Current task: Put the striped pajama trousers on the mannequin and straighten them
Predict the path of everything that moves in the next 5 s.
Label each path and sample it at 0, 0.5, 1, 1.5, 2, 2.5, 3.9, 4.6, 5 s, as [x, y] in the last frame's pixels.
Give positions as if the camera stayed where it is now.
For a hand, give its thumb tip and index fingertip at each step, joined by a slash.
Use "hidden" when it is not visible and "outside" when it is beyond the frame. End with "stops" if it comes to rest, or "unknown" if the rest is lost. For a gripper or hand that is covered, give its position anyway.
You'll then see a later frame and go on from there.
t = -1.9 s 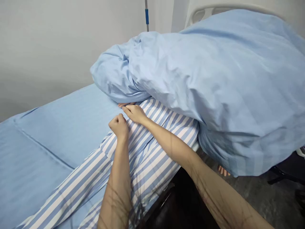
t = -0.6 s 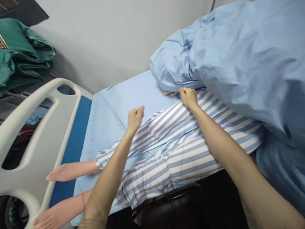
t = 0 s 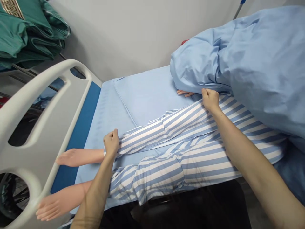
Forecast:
left hand: [113, 127]/[113, 136] [115, 129]/[115, 138] [107, 124]/[107, 133] [118, 123]/[118, 131] [116, 120]/[115, 129] [130, 124]/[129, 133] [138, 121]/[135, 130] [144, 116]/[145, 125] [147, 116]/[146, 125]
right hand: [203, 88]/[201, 99] [142, 102]/[147, 114] [119, 130]/[123, 137] [113, 126]/[119, 134] [126, 122]/[133, 130] [126, 117]/[133, 125] [143, 115]/[147, 124] [143, 109]/[148, 117] [150, 115]/[154, 122]

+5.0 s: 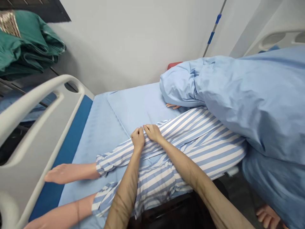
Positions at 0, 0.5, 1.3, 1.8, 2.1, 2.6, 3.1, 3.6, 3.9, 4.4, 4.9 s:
left hand: [141, 129]/[141, 137] [147, 124]/[148, 132] [149, 124]/[149, 132] [158, 122]/[158, 130] [159, 122]/[158, 130] [155, 116]/[156, 122] [158, 120]/[161, 127] [159, 114]/[162, 121] [164, 119]/[165, 126] [165, 119]/[166, 126] [172, 118]/[171, 125]
right hand: [144, 128]/[148, 134] [149, 121]/[152, 129] [157, 119]/[161, 126] [159, 117]/[161, 124] [159, 115]/[164, 122] [162, 116]/[165, 124] [161, 115]/[165, 123] [164, 116]/[168, 123] [165, 115]/[167, 123] [171, 113]/[174, 120] [172, 111]/[175, 119]

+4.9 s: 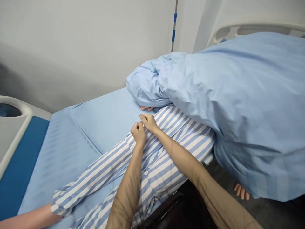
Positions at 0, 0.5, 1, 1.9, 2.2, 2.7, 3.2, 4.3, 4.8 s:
left hand: [140, 123]/[141, 130] [141, 123]/[142, 130] [144, 116]/[145, 123] [145, 113]/[146, 120] [146, 115]/[148, 122] [146, 115]/[147, 121] [147, 110]/[149, 115] [149, 110]/[151, 117] [150, 113]/[150, 120]
right hand: [139, 115]/[144, 123] [144, 113]/[149, 120] [144, 112]/[148, 120] [146, 110]/[149, 118] [147, 109]/[150, 117] [148, 107]/[148, 114] [151, 107]/[149, 113] [153, 106]/[153, 112] [157, 102]/[157, 108]

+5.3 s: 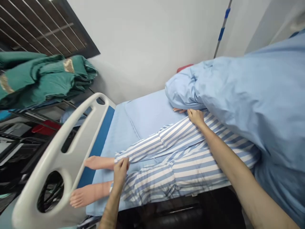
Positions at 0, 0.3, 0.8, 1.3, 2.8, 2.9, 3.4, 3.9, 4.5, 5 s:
left hand: [131, 157]/[129, 167] [125, 169]/[125, 176] [123, 171]/[126, 175] [125, 169]/[130, 173] [141, 169]/[143, 171] [141, 169]/[143, 173] [139, 160]/[141, 168] [149, 165]/[152, 169] [150, 156]/[152, 166] unknown
right hand: [189, 110]/[189, 113] [179, 123]/[179, 131] [123, 177]/[124, 184] [125, 171]/[126, 180] [141, 167]/[144, 177] [145, 167]/[146, 176] [148, 165]/[149, 174] [146, 165]/[149, 172] [155, 162]/[155, 171] [154, 159]/[153, 167]

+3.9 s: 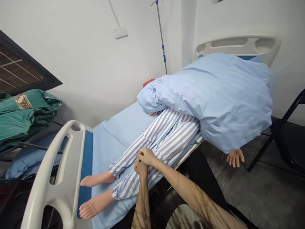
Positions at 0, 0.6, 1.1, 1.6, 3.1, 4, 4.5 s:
left hand: [142, 158]/[145, 160] [140, 148]/[144, 154] unknown
right hand: [139, 155]/[143, 159] [146, 153]/[147, 159] [143, 149]/[145, 155] [148, 145]/[148, 152] [154, 141]/[156, 147] [159, 138]/[161, 144] [165, 137]/[166, 142]

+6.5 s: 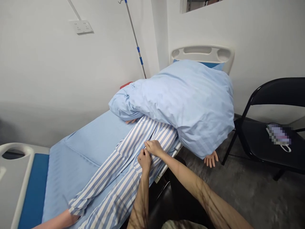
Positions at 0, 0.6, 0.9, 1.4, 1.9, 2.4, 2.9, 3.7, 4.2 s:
left hand: [145, 150]/[147, 155] [149, 144]/[148, 144] [148, 143]/[148, 144] [144, 138]/[149, 143] [150, 138]/[152, 137] [144, 135]/[149, 137] [154, 134]/[158, 138] [81, 213]/[84, 222] [86, 213]/[92, 213]
right hand: [145, 141]/[147, 146] [147, 139]/[149, 145] [147, 135]/[149, 142] [150, 136]/[152, 142] [150, 133]/[154, 139] [154, 130]/[157, 137] [154, 128]/[159, 133] [158, 130]/[161, 134] [131, 159]/[134, 164]

